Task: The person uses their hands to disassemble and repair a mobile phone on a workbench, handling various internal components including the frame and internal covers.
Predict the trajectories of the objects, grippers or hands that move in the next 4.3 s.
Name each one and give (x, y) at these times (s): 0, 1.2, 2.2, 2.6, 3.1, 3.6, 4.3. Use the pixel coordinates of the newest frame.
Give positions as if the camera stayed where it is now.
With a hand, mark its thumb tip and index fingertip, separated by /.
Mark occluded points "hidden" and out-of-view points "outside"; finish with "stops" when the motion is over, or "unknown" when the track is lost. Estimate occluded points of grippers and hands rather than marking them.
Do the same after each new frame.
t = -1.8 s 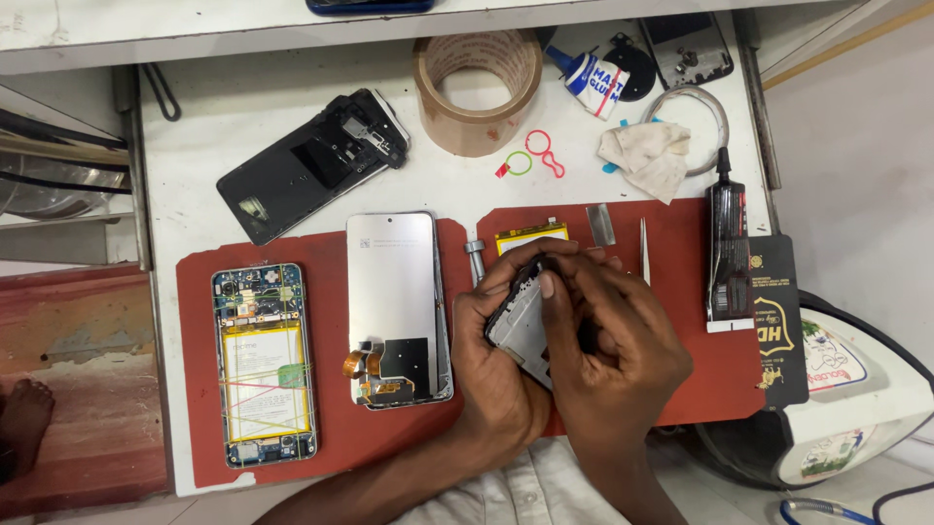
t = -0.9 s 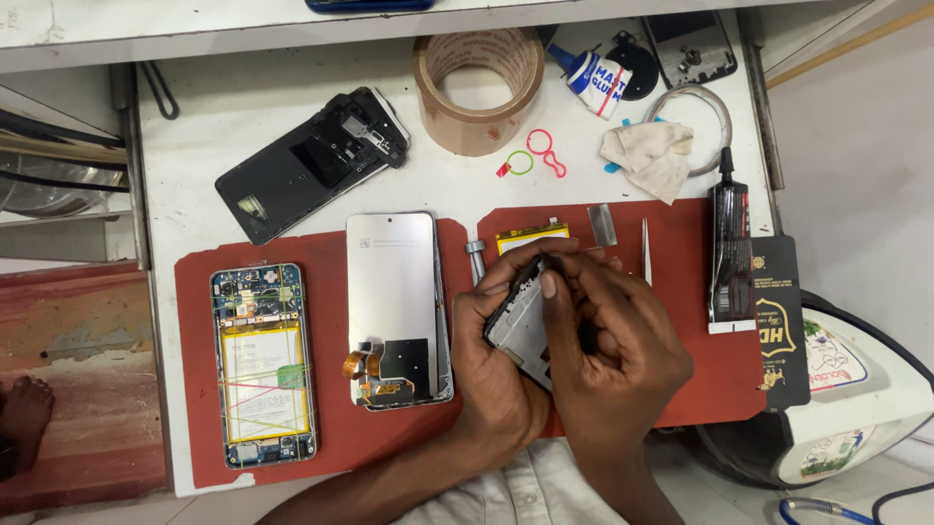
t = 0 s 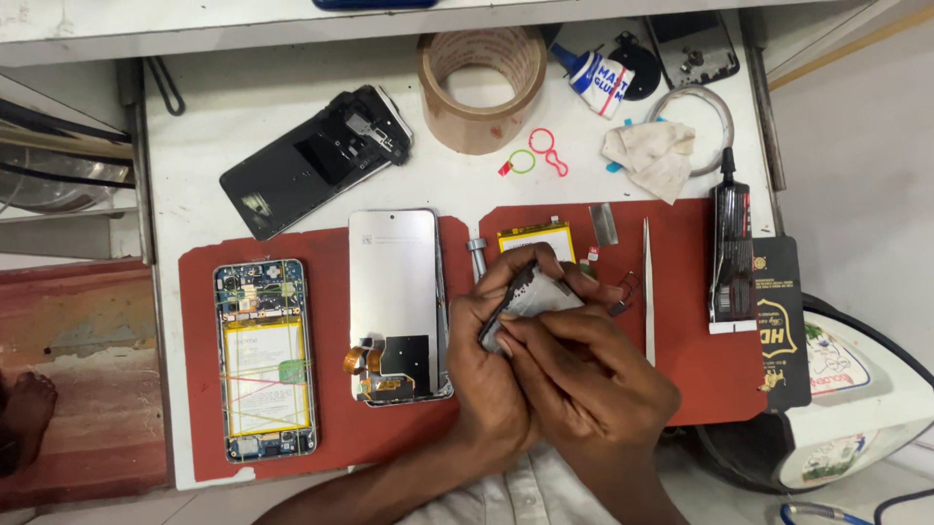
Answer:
grey phone frame with black edges: (546, 309) (546, 311) (545, 308) (547, 328) (576, 326) stops
small metal scraper blade: hidden hidden hidden (540, 306) (520, 314) (522, 314) (517, 305)
left hand: (490, 285)/(551, 272) (494, 288)/(549, 270) (493, 290)/(550, 276) (481, 278)/(537, 265) (493, 257)/(543, 267) (500, 257)/(545, 294) (494, 260)/(540, 289)
right hand: (511, 341)/(520, 320) (520, 330)/(533, 306) (512, 339)/(522, 318) (550, 329)/(559, 296) (535, 335)/(551, 298) (536, 333)/(552, 296) (530, 327)/(549, 292)

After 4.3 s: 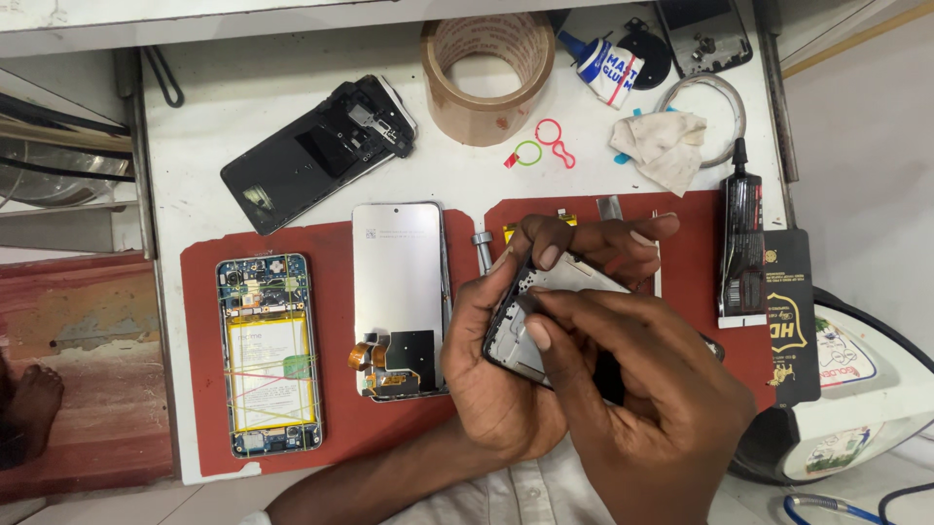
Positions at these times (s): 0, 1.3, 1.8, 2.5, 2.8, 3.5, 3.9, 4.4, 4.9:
left hand: (504, 256)/(551, 286) (502, 262)/(536, 271) (503, 254)/(552, 272) (506, 258)/(554, 280) (507, 256)/(554, 278) (501, 261)/(530, 288) (504, 259)/(540, 275) (504, 256)/(536, 288) (499, 265)/(535, 280)
right hand: (539, 325)/(559, 289) (523, 330)/(532, 301) (544, 321)/(557, 293) (536, 320)/(553, 288) (543, 312)/(564, 282) (517, 356)/(526, 327) (510, 350)/(524, 320) (510, 356)/(522, 323) (516, 374)/(512, 344)

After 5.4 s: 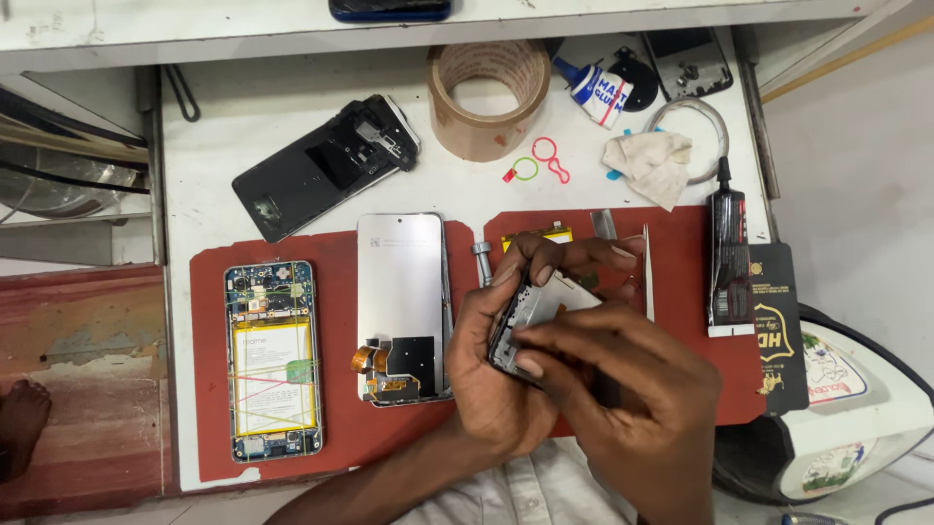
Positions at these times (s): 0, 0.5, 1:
grey phone frame with black edges: (566, 324) (559, 325) (440, 318)
left hand: (507, 269)/(547, 282) (495, 279)/(540, 296) (290, 244)/(375, 266)
right hand: (531, 359)/(538, 326) (506, 391)/(531, 356) (685, 328)/(682, 356)

